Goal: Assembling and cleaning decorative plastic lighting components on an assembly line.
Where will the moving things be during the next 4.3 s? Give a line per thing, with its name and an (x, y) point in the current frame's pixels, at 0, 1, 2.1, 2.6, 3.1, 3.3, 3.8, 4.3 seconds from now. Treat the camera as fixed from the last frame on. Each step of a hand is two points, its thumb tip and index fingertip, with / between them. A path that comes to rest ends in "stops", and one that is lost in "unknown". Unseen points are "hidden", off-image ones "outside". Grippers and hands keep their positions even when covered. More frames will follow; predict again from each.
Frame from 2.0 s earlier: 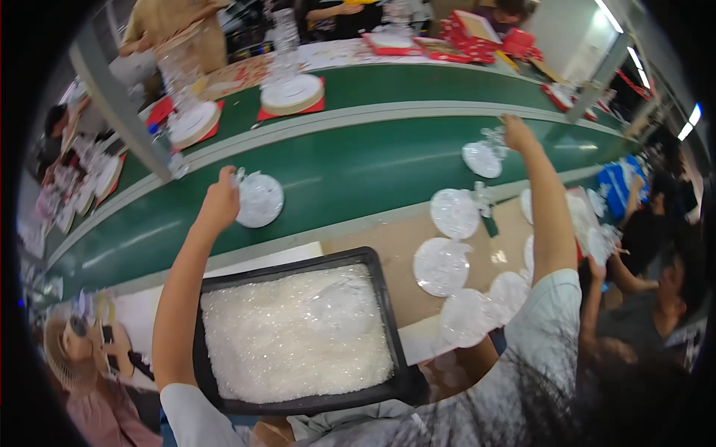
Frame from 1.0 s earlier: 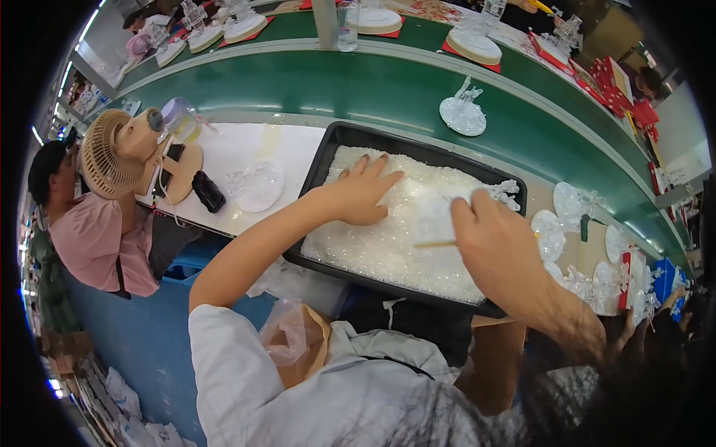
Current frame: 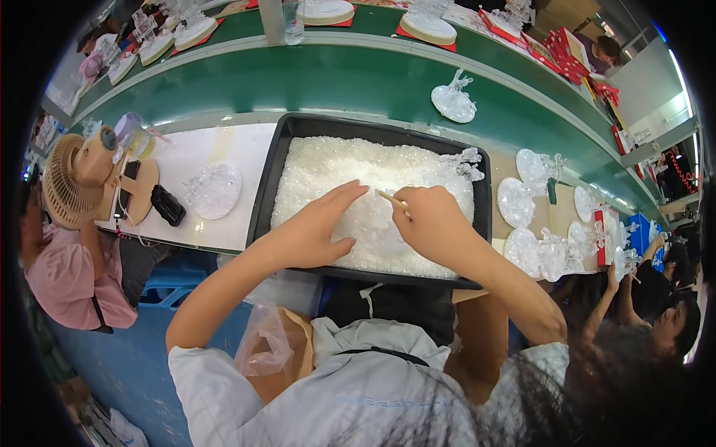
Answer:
clear plastic ornament with round white base: (369, 212) (335, 216) (350, 194) (339, 187) (357, 178) (356, 176) (376, 197) (367, 185)
small wooden-handled brush: (394, 201) (345, 223) (406, 239) (396, 243) (416, 223) (413, 211) (399, 170) (463, 218)
left hand: (347, 244)/(357, 184) (314, 232)/(323, 196) (311, 173)/(327, 154) (295, 163)/(317, 145) (305, 190)/(306, 162) (302, 181)/(312, 142) (364, 200)/(384, 137) (342, 156)/(346, 143)
right hand: (397, 217)/(398, 202) (345, 232)/(363, 230) (393, 199)/(388, 188) (384, 206)/(379, 191) (387, 215)/(389, 212) (387, 219)/(382, 218) (395, 178)/(391, 159) (468, 211)/(452, 198)

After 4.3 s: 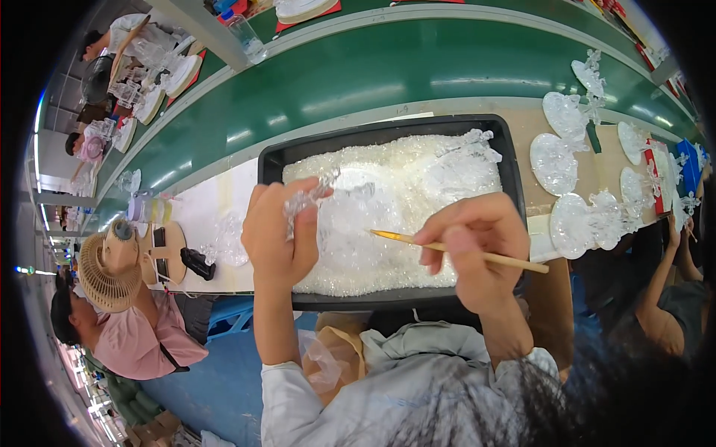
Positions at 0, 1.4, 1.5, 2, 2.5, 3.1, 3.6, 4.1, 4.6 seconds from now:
clear plastic ornament with round white base: (347, 218) (350, 230) (348, 230) (350, 230) (350, 235) (343, 240) (347, 242) (345, 244) (342, 248)
small wooden-handled brush: (456, 250) (437, 278) (433, 275) (431, 280) (418, 274) (413, 277) (411, 273) (408, 270) (436, 278)
left hand: (308, 197)/(310, 178) (315, 236)/(305, 216) (311, 235)/(304, 216) (314, 238)/(307, 204) (328, 232)/(320, 207) (319, 230)/(312, 204) (308, 219)/(306, 197) (314, 217)/(312, 205) (307, 229)/(306, 203)
right hand: (460, 244)/(443, 221) (412, 277)/(418, 268) (412, 279)/(418, 269) (403, 272)/(408, 268) (401, 273)/(405, 269) (401, 274)/(401, 272) (399, 266)/(397, 268) (394, 263)/(393, 263) (410, 271)/(413, 271)

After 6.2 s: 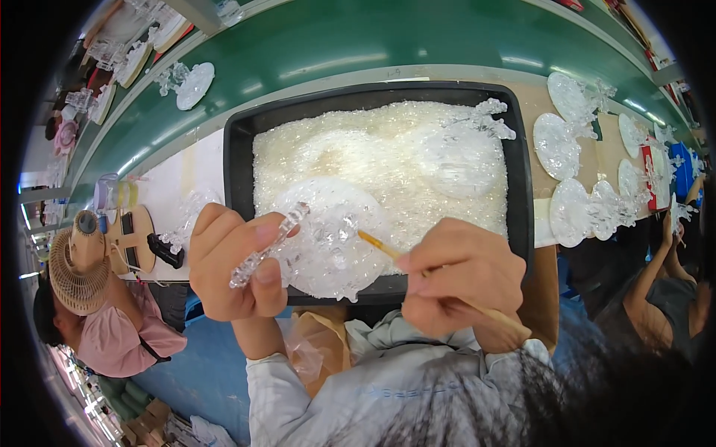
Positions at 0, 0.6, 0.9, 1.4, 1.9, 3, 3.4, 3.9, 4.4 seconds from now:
clear plastic ornament with round white base: (321, 237) (316, 236) (316, 235) (314, 234) (314, 233) (292, 233) (296, 235) (299, 235) (304, 234)
small wooden-handled brush: (441, 284) (431, 289) (439, 284) (431, 287) (423, 289) (417, 290) (432, 300) (419, 296) (411, 297)
left hand: (273, 260)/(260, 214) (269, 256)/(259, 222) (263, 257)/(254, 222) (251, 256)/(243, 220) (261, 255)/(250, 221) (260, 260)/(244, 210) (252, 267)/(241, 217) (258, 264)/(246, 212) (263, 254)/(252, 211)
right hand: (412, 281)/(428, 286) (402, 284)/(412, 285) (407, 280)/(413, 282) (400, 284)/(416, 289) (403, 287)/(415, 291) (402, 307)/(417, 309) (405, 302)/(413, 304) (395, 297)/(397, 297) (392, 295)/(397, 296)

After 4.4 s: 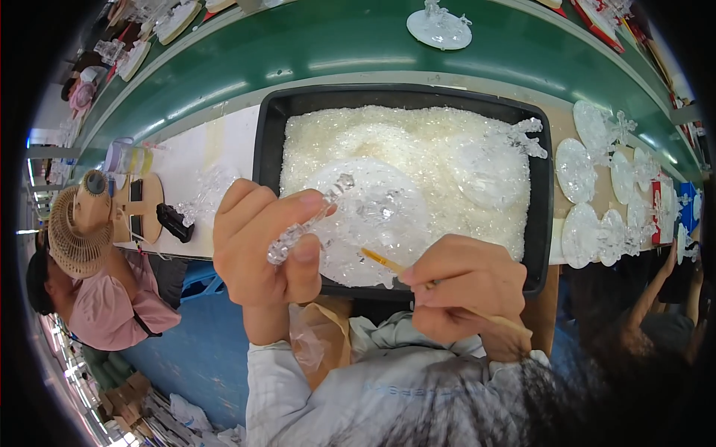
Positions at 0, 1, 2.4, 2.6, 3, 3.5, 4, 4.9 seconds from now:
clear plastic ornament with round white base: (358, 219) (378, 219) (357, 227) (368, 218) (336, 214) (326, 206) (333, 205) (333, 236)
small wooden-handled brush: (443, 293) (445, 292) (493, 297) (493, 294) (487, 288) (432, 306) (417, 311) (401, 320)
left hand: (313, 233)/(306, 188) (297, 246)/(291, 199) (223, 258)/(220, 215) (233, 250)/(233, 199) (263, 236)/(259, 187) (291, 218)/(277, 181) (307, 242)/(285, 199) (272, 187)/(271, 144)
right hand: (422, 291)/(432, 290) (429, 294)/(442, 294) (457, 301)/(482, 295) (459, 303)/(484, 297) (454, 302)/(482, 299) (427, 333)/(447, 324) (406, 326)/(395, 306) (390, 314)/(394, 318)

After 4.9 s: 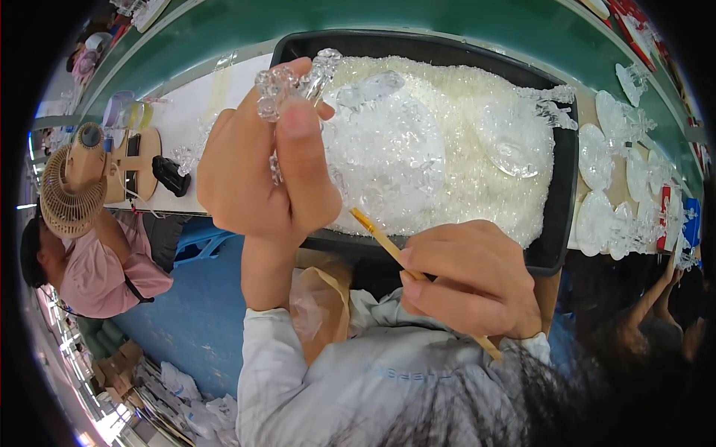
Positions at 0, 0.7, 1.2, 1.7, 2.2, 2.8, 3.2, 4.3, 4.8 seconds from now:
clear plastic ornament with round white base: (367, 151) outside (659, 100) stops
clear plastic ornament with round white base: (630, 84) (630, 84) (646, 103) (552, 212) (382, 155) (346, 165) (346, 161) (364, 115) (343, 112)
small wooden-handled brush: (425, 283) hidden (651, 146) (547, 184) (391, 235) (349, 192) (403, 151) (446, 189) (444, 200)
left hand: (289, 101)/(292, 61) outside outside (371, 118)/(396, 74) (384, 130)/(412, 103) (313, 177)/(329, 123) (308, 190)/(319, 131) (266, 112)/(304, 68) (290, 104)/(320, 68)

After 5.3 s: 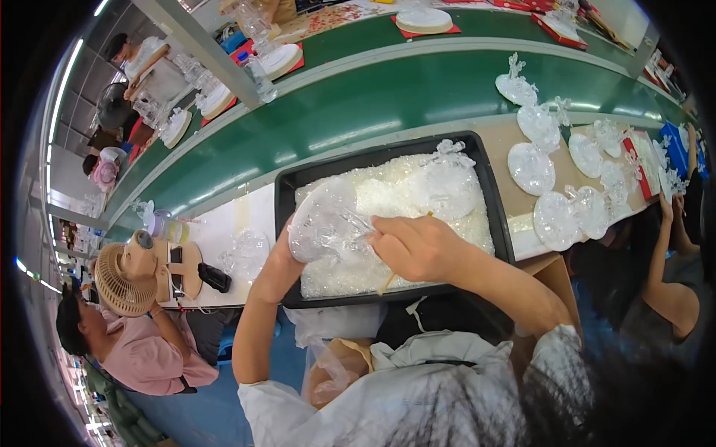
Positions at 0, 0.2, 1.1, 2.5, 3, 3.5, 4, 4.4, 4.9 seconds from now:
clear plastic ornament with round white base: (329, 223) (339, 215) (361, 223) (372, 212) (370, 215) (373, 215) (377, 213) (373, 216) (371, 219)
small wooden-handled brush: (403, 259) (386, 244) (431, 246) (411, 273) (402, 277) (392, 278) (413, 269) (437, 263) (410, 269)
left hand: (259, 225)/(278, 176) (243, 223)/(273, 167) (331, 193)/(322, 171) (340, 220)/(322, 200) (349, 234)/(327, 210) (355, 240)/(334, 210) (356, 238)/(346, 206) (352, 228)/(341, 205) (355, 228)/(346, 208)
right hand: (380, 234)/(393, 240) (378, 226)/(381, 218) (448, 242)/(434, 244) (411, 294)/(418, 280) (407, 302)/(410, 287) (401, 296)/(406, 290) (421, 291)/(419, 275) (428, 287)/(441, 271) (417, 284)/(422, 279)

